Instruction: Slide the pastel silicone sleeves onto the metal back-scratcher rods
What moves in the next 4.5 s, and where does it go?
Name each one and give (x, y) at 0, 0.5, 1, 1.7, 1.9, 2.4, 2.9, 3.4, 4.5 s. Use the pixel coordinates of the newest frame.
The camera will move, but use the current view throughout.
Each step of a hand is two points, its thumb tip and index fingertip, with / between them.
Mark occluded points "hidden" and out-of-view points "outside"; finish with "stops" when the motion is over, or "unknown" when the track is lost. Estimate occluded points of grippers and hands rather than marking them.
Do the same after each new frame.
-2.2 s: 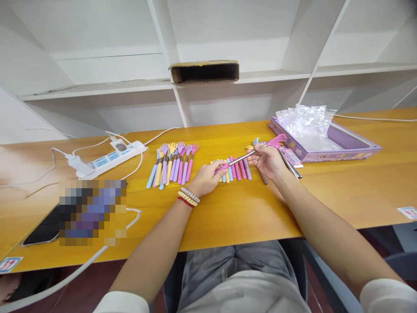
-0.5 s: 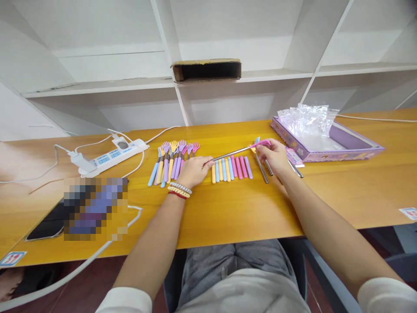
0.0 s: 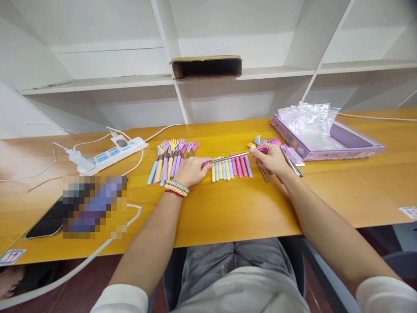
metal back scratcher with pink claw: (237, 156) (238, 157) (234, 157) (237, 166) stops
pink silicone sleeve: (205, 163) (207, 166) (200, 160) (205, 169) (207, 169) (219, 170) (224, 169) (223, 170) (218, 168)
left hand: (211, 165)/(214, 162) (214, 167)/(215, 165) (208, 161)/(200, 163) (206, 173)/(202, 171) (208, 170)/(209, 168) (222, 172)/(221, 170) (226, 171)/(225, 170) stops
right hand: (251, 149)/(256, 155) (250, 150)/(257, 159) (250, 152)/(251, 160) (251, 166)/(249, 160) (248, 165)/(250, 164) (242, 168)/(244, 169) (243, 167)/(245, 167) (243, 164)/(246, 166) (265, 136)/(244, 151)

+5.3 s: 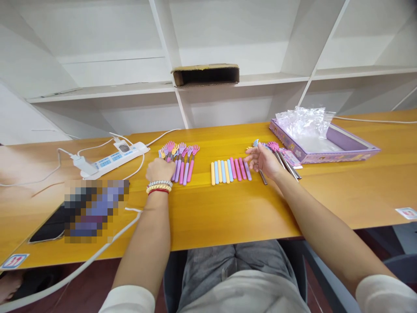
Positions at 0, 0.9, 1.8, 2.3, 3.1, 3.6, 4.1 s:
metal back scratcher with pink claw: (166, 158) (175, 162) stops
metal back scratcher with yellow claw: (262, 174) (262, 174) (262, 174) (258, 167) (257, 165) (257, 154) (255, 151)
yellow silicone sleeve: (213, 173) (213, 173) (213, 173) (213, 174) (211, 168) (213, 161) (218, 167)
left hand: (172, 160)/(167, 165) (207, 162)/(208, 161) (211, 165)/(210, 166) (213, 169)/(210, 171) (209, 170)/(208, 174) (211, 164)/(213, 163) (222, 169)/(224, 165)
right hand: (259, 140)/(248, 153) (255, 148)/(256, 159) (255, 162)/(260, 162) (255, 163)/(260, 163) (255, 162)/(260, 163) (257, 151)/(259, 157) (253, 152)/(255, 152)

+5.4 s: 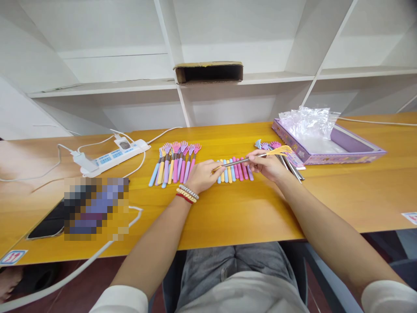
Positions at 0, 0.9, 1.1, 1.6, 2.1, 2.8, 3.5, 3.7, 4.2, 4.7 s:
metal back scratcher with yellow claw: (255, 157) (242, 158) (243, 159) (241, 161) (241, 158) (243, 159) (242, 163) (243, 163) (238, 167) (239, 166)
yellow silicone sleeve: (218, 168) (210, 166) (212, 167) (211, 168) (212, 162) (218, 166) (226, 168) (227, 168) (220, 169) (223, 169)
left hand: (224, 168)/(223, 169) (216, 167)/(214, 169) (217, 168)/(215, 171) (218, 169)/(217, 170) (215, 165)/(213, 161) (221, 169)/(213, 173) (228, 171)/(222, 175) (230, 171)/(222, 177) (221, 172)/(212, 177) (224, 172)/(216, 178)
right hand: (250, 158)/(248, 158) (256, 150)/(261, 151) (255, 153)/(262, 153) (251, 156)/(258, 155) (258, 150)/(263, 151) (260, 148)/(266, 154) (251, 151)/(257, 159) (251, 151)/(257, 158) (250, 167)/(249, 167) (249, 163)/(252, 166)

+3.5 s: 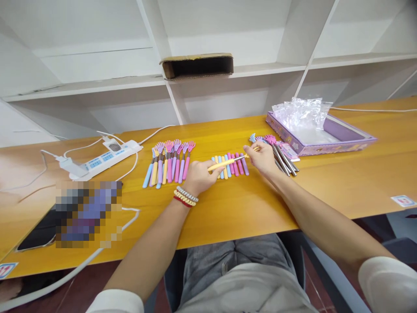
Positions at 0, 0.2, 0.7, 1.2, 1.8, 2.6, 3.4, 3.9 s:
metal back scratcher with yellow claw: (237, 159) (238, 159) (232, 163) (233, 162) (232, 161) (195, 155) (193, 157) (193, 158)
yellow silicone sleeve: (220, 164) (221, 164) (214, 166) (217, 166) (217, 165) (193, 161) stops
metal back scratcher with blue claw: (253, 140) (253, 140) (253, 140) (253, 140) (253, 140) (253, 140) (253, 140) (259, 153)
left hand: (223, 167)/(217, 172) (224, 168)/(217, 174) (216, 169)/(207, 174) (218, 169)/(211, 176) (218, 166)/(220, 162) (196, 162)/(193, 165) (192, 163)/(191, 161) (194, 163)/(192, 160)
right hand: (245, 146)/(251, 154) (245, 146)/(251, 153) (244, 162)/(243, 162) (243, 159)/(246, 161) (248, 160)/(247, 156) (246, 154)/(246, 153) (250, 152)/(251, 155) (258, 155)/(262, 154)

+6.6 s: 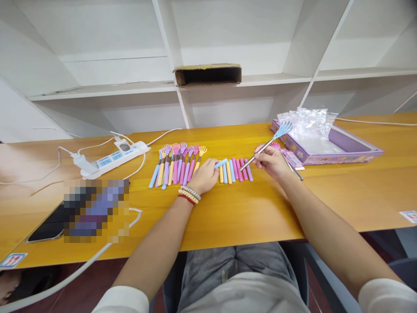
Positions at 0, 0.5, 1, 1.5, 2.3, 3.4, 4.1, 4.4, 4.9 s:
metal back scratcher with blue claw: (265, 147) (258, 156) (258, 156) (258, 157) (254, 159) (245, 159) (242, 160) stops
light blue silicone sleeve: (220, 163) (221, 168) (221, 168) (219, 170) (217, 170) (215, 169) (216, 170) (217, 171) (219, 173)
left hand: (217, 168)/(220, 165) (226, 170)/(223, 173) (226, 170)/(221, 174) (225, 172)/(221, 173) (225, 169)/(217, 177) (221, 169)/(215, 175) (224, 170)/(217, 177) (226, 170)/(219, 178) (229, 171)/(222, 181)
right hand: (255, 157)/(256, 153) (252, 161)/(250, 157) (252, 160)/(250, 156) (248, 165)/(244, 162) (249, 159)/(240, 158) (268, 140)/(262, 151) (264, 144)/(255, 155) (261, 145)/(253, 156) (257, 148)/(252, 157)

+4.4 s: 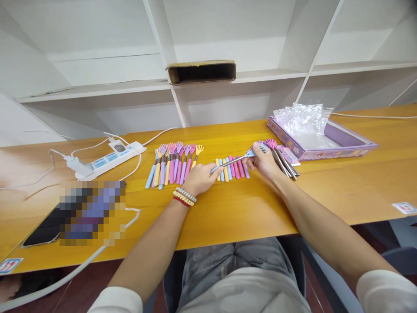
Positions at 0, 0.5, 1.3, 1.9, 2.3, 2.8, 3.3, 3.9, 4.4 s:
metal back scratcher with blue claw: (238, 159) (238, 161) (231, 162) (235, 166) (235, 167) (236, 166) (236, 167) (235, 165) (187, 150)
light blue silicone sleeve: (214, 170) (216, 171) (206, 167) (212, 170) (215, 170) (220, 171) (221, 170) (221, 169) (184, 155)
left hand: (222, 168)/(215, 176) (225, 169)/(218, 180) (213, 169)/(211, 169) (215, 171)/(213, 171) (219, 172)/(216, 172) (223, 171)/(221, 172) (223, 171)/(221, 172) (224, 172)/(224, 170) (187, 156)/(186, 161)
right hand: (256, 143)/(249, 154) (252, 146)/(248, 154) (248, 157)/(249, 157) (238, 162)/(240, 166) (239, 163)/(241, 166) (238, 162)/(241, 165) (237, 163)/(240, 165) (245, 158)/(243, 155) (259, 138)/(251, 143)

